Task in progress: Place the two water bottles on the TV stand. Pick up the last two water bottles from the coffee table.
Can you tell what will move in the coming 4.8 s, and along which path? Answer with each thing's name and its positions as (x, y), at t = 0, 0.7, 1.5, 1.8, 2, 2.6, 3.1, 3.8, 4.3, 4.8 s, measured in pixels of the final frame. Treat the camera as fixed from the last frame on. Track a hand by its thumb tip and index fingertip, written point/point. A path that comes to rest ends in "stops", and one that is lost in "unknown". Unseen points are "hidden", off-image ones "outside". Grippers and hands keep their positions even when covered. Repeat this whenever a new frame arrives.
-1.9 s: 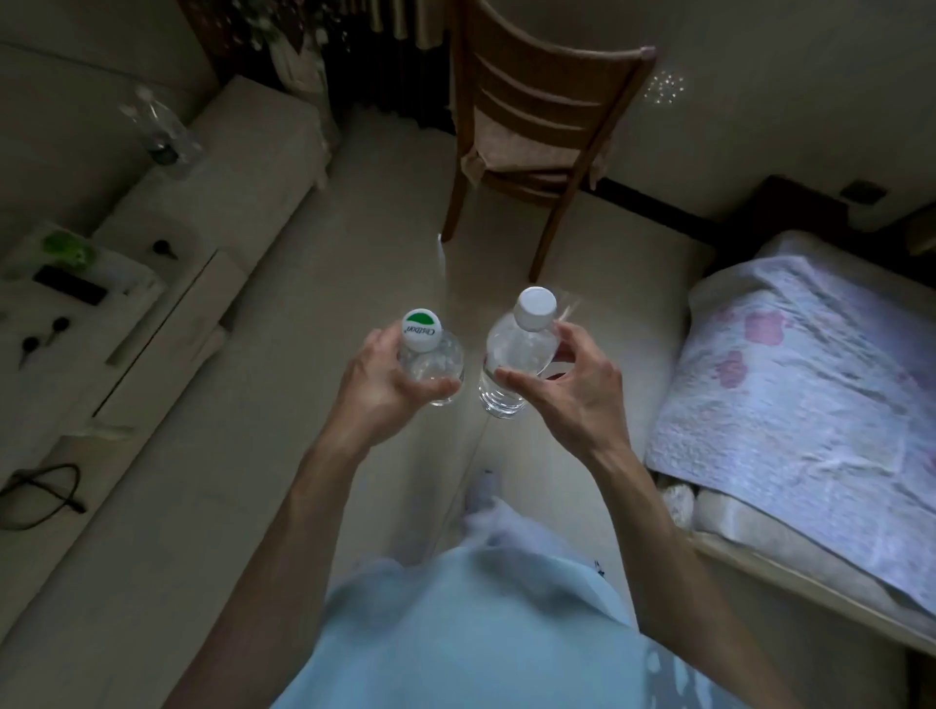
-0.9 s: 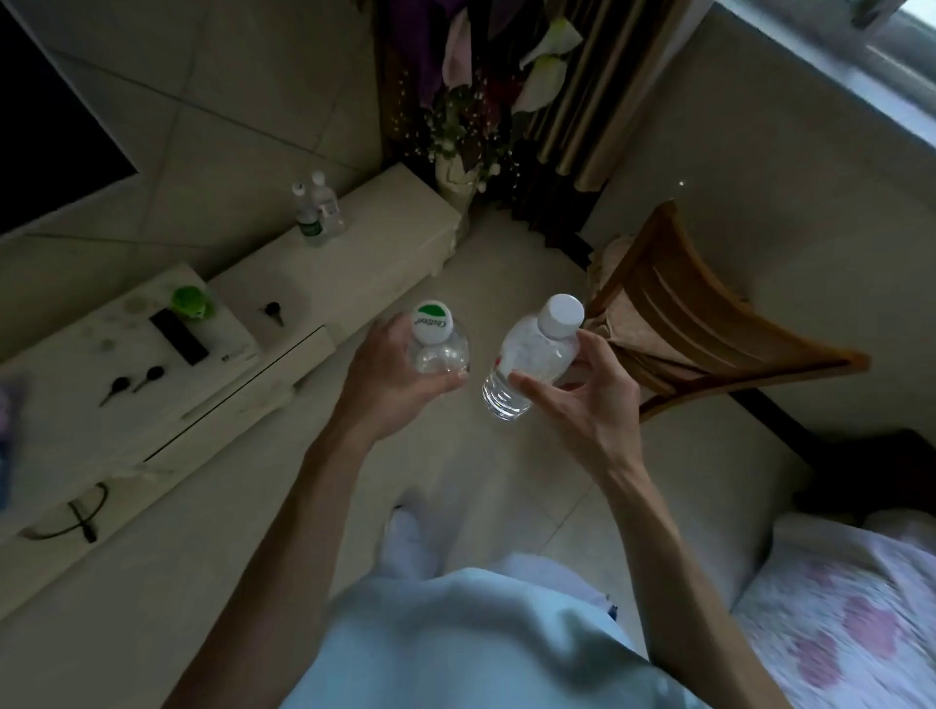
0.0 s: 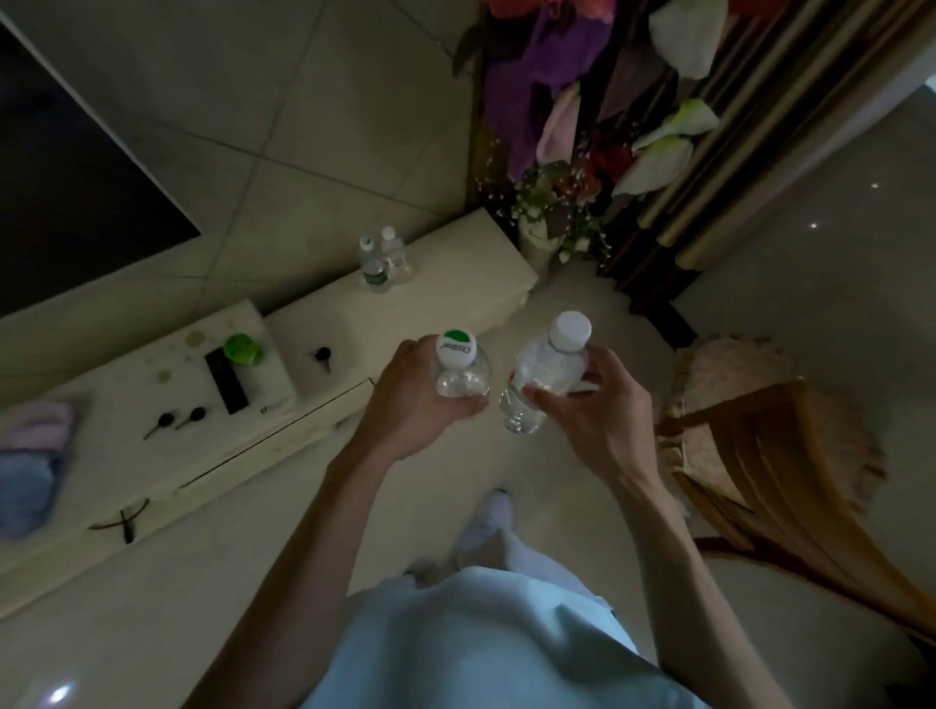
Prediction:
clear water bottle with white-and-green cap: (462, 370) (360, 244) (334, 243) (368, 268) (376, 275) (384, 279) stops
clear water bottle with white cap: (546, 373) (424, 232) (373, 224) (393, 245) (400, 261) (403, 266) stops
left hand: (497, 402)/(462, 358) (387, 262)/(350, 234) (351, 257)/(321, 239) (378, 281)/(352, 260) (388, 286)/(363, 269) (393, 286)/(372, 275) (366, 269)/(362, 266) (296, 220)/(291, 223) (346, 263)/(334, 270) (254, 432)/(236, 435)
right hand: (526, 387)/(565, 345) (417, 254)/(440, 220) (369, 240)/(386, 222) (387, 264)/(402, 244) (396, 278)/(409, 259) (403, 278)/(413, 261) (401, 248)/(405, 236) (364, 197)/(367, 206) (390, 224)/(405, 235) (289, 357)/(306, 357)

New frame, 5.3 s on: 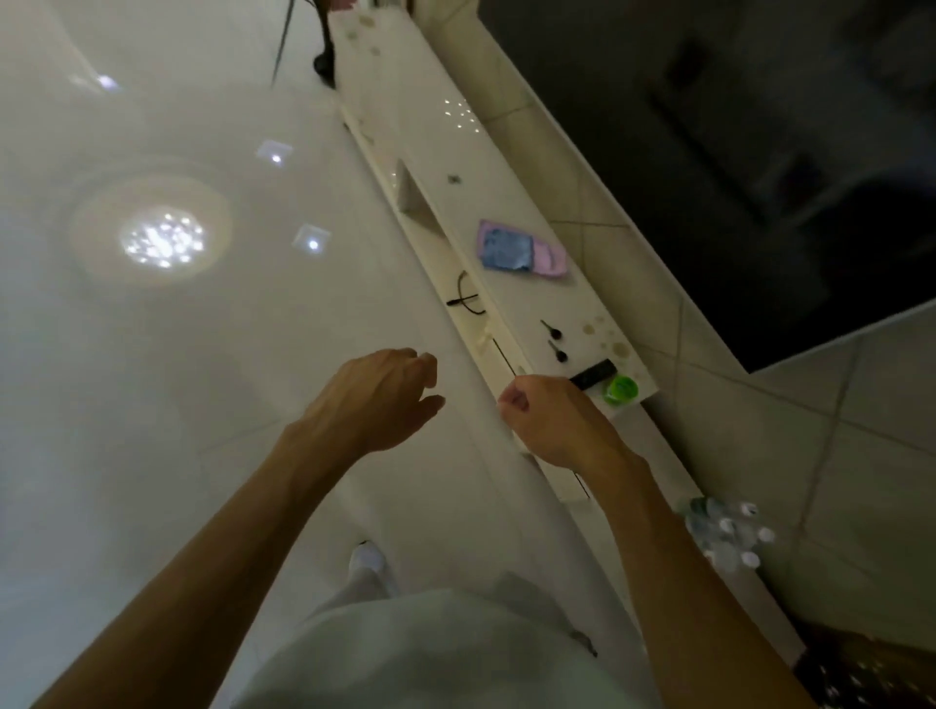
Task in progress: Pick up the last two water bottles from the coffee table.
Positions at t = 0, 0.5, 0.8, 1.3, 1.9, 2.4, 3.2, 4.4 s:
left hand: (445, 394)/(435, 371) (276, 330)/(262, 324) (232, 259)/(216, 259) (127, 170)/(105, 180) outside outside outside outside
right hand: (501, 400)/(502, 404) (345, 320)/(353, 325) (298, 244)/(305, 251) (184, 166)/(191, 175) outside outside outside outside

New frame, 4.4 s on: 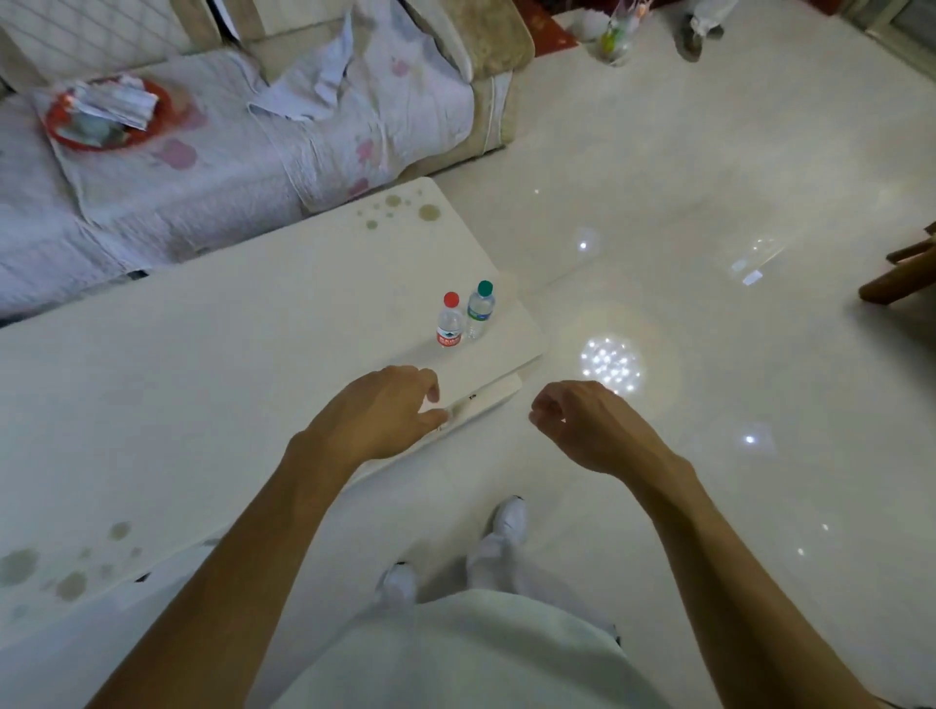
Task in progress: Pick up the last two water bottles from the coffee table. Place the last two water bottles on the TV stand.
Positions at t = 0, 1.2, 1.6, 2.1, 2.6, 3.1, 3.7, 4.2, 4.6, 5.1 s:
water bottle with red cap and label: (449, 322) (449, 322) (449, 322) (453, 321) (449, 306) (440, 262) (299, 444) (108, 696) outside outside
water bottle with teal cap: (478, 311) (478, 311) (478, 311) (484, 309) (503, 284) (482, 233) (338, 357) (119, 567) outside outside
left hand: (450, 413)/(436, 398) (440, 291)/(429, 296) (447, 330)/(428, 321) (467, 317)/(445, 298) (470, 293)/(442, 279) (470, 233)/(424, 225) (328, 424)/(266, 422) (130, 667)/outside outside outside
right hand: (533, 407)/(538, 412) (517, 282)/(517, 280) (490, 309)/(501, 289) (472, 315)/(485, 292) (494, 284)/(505, 263) (479, 235)/(482, 206) (326, 380)/(323, 342) (106, 619)/(67, 569) outside outside

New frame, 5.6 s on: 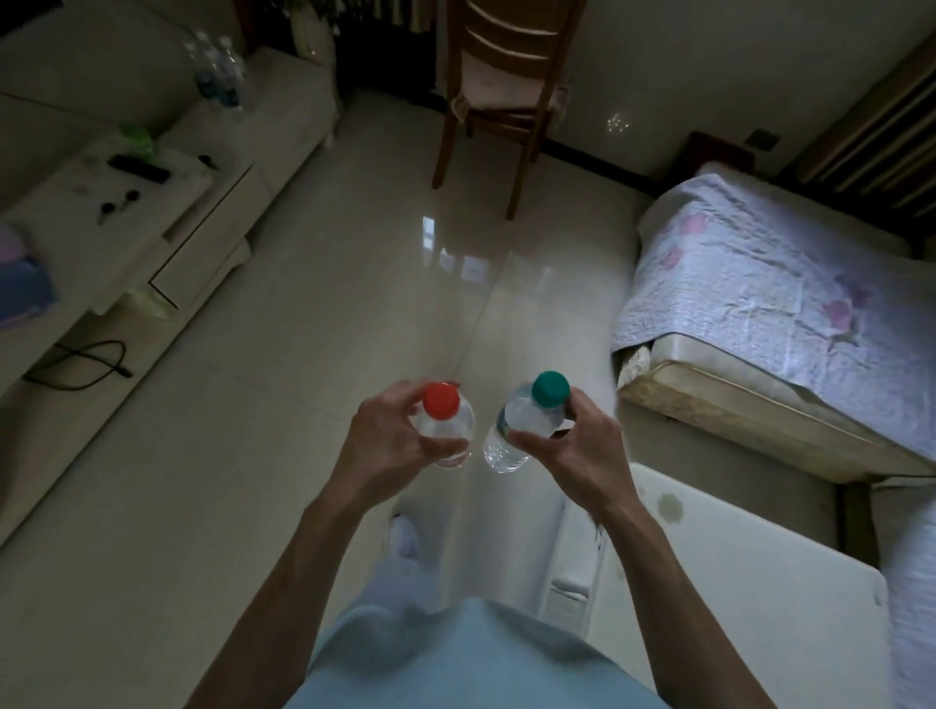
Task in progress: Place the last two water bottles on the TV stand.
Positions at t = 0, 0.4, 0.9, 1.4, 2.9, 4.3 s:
water bottle with red cap and label: (445, 424) (365, 314) (348, 181) (316, 106) outside (216, 11)
water bottle with teal cap: (525, 422) (455, 322) (408, 194) (372, 125) outside (244, 15)
left hand: (470, 451)/(457, 385) (394, 344)/(380, 289) (376, 215)/(354, 174) (341, 133)/(316, 110) outside (231, 24)/(213, 20)
right hand: (507, 432)/(537, 393) (439, 329)/(465, 296) (397, 203)/(408, 175) (366, 135)/(369, 108) outside (240, 18)/(241, 13)

